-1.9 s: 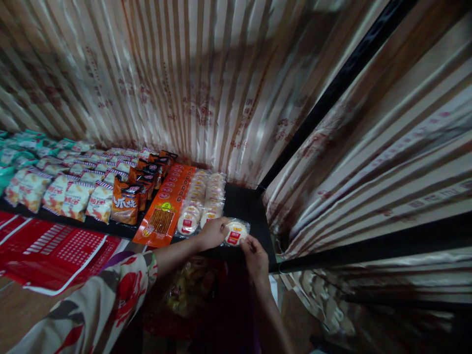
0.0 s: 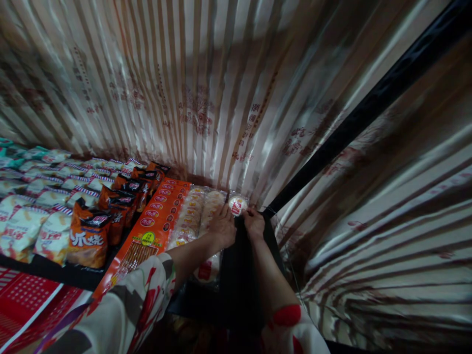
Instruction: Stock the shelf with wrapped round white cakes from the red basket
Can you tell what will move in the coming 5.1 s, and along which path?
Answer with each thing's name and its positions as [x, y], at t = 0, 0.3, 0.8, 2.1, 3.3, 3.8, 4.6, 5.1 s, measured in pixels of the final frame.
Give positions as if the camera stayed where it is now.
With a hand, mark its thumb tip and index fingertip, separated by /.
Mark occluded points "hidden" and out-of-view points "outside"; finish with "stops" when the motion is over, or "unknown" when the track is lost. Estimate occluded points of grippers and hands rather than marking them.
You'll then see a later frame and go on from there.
left hand: [237, 229]/[232, 216] [237, 228]/[232, 215] [234, 229]/[231, 216] [234, 225]/[233, 214] [195, 244]/[192, 224] [196, 245]/[192, 224] [193, 259]/[190, 235] [192, 260]/[188, 234]

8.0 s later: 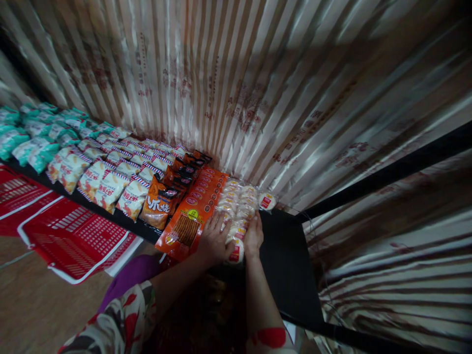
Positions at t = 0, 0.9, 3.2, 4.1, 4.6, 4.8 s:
left hand: [234, 243]/[232, 221] [237, 238]/[233, 216] [209, 217]/[210, 203] stops

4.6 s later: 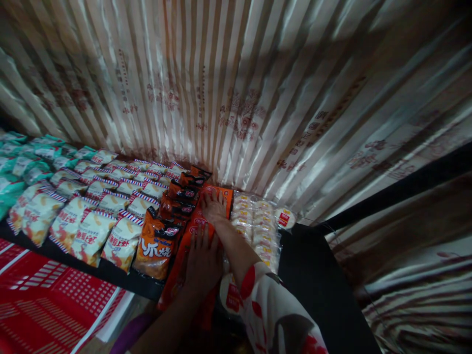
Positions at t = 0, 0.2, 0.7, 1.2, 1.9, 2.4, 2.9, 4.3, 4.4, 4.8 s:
left hand: [218, 250]/[218, 233] [218, 250]/[218, 232] [218, 250]/[217, 233] [217, 251]/[218, 232] [215, 248]/[217, 233] [261, 270]/[264, 247] [276, 284]/[274, 256] [276, 286]/[273, 257] stops
right hand: [203, 200]/[205, 193] [201, 200]/[204, 193] [207, 202]/[208, 193] [282, 233]/[275, 220] [296, 240]/[283, 232] [290, 227]/[278, 221] [282, 224]/[273, 216] [279, 226]/[270, 216] unknown

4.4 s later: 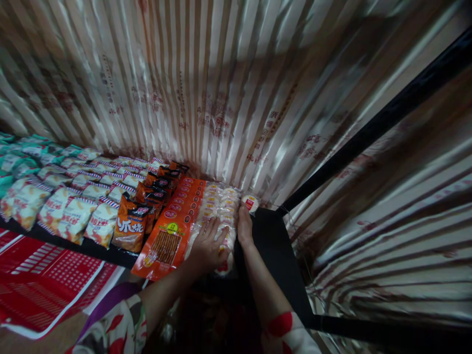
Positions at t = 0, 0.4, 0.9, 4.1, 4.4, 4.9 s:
wrapped round white cake with red label: hidden hidden hidden hidden [180, 312] [181, 326]
left hand: [228, 250]/[228, 229] [227, 251]/[227, 230] [224, 262]/[225, 242] [166, 326]/[171, 306] [166, 328]/[173, 311] [164, 329]/[172, 317]

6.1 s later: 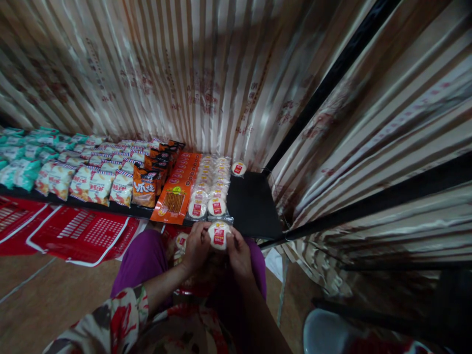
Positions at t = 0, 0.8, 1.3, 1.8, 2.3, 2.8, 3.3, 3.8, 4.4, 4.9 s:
wrapped round white cake with red label: [219, 235] [236, 217] [242, 203] [246, 188] [243, 180] [241, 174] [240, 171] stops
left hand: [205, 233]/[210, 227] [223, 214]/[230, 210] [231, 205]/[236, 197] [243, 196]/[242, 185] [246, 199]/[244, 185] [246, 194]/[243, 181] [246, 193]/[242, 179] [247, 191]/[243, 178] stops
right hand: [229, 234]/[227, 227] [243, 217]/[242, 213] [248, 205]/[248, 201] [250, 192]/[249, 190] [249, 184]/[248, 182] [246, 177]/[245, 175] [245, 173]/[244, 170] stops

